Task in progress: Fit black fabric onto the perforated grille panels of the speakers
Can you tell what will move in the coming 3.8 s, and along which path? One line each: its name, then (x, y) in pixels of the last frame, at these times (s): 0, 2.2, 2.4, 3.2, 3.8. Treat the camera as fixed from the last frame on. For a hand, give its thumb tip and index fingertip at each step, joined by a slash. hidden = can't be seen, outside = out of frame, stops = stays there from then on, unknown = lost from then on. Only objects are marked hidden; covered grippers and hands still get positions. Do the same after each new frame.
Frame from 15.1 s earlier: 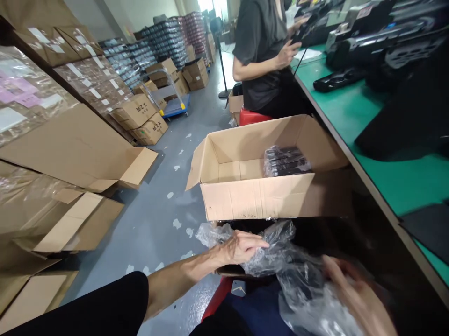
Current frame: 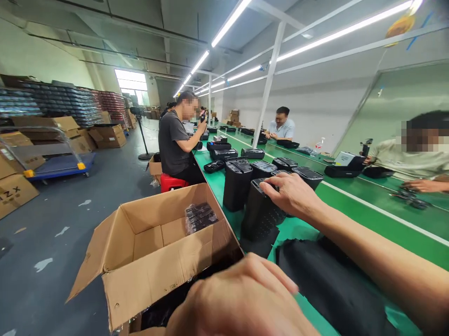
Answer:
black fabric piece: (330, 280) hidden outside outside outside

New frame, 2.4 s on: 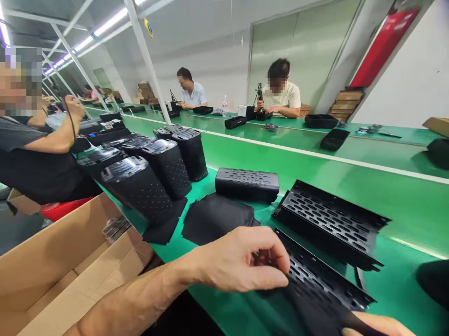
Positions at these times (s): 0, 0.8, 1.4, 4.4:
black fabric piece: (309, 310) (301, 287) (297, 283) (336, 232)
black perforated grille panel: (319, 275) (319, 275) (319, 275) (339, 243)
left hand: (285, 284)/(284, 281) (273, 245)/(258, 242) (267, 238)/(266, 244) (277, 164)/(274, 183)

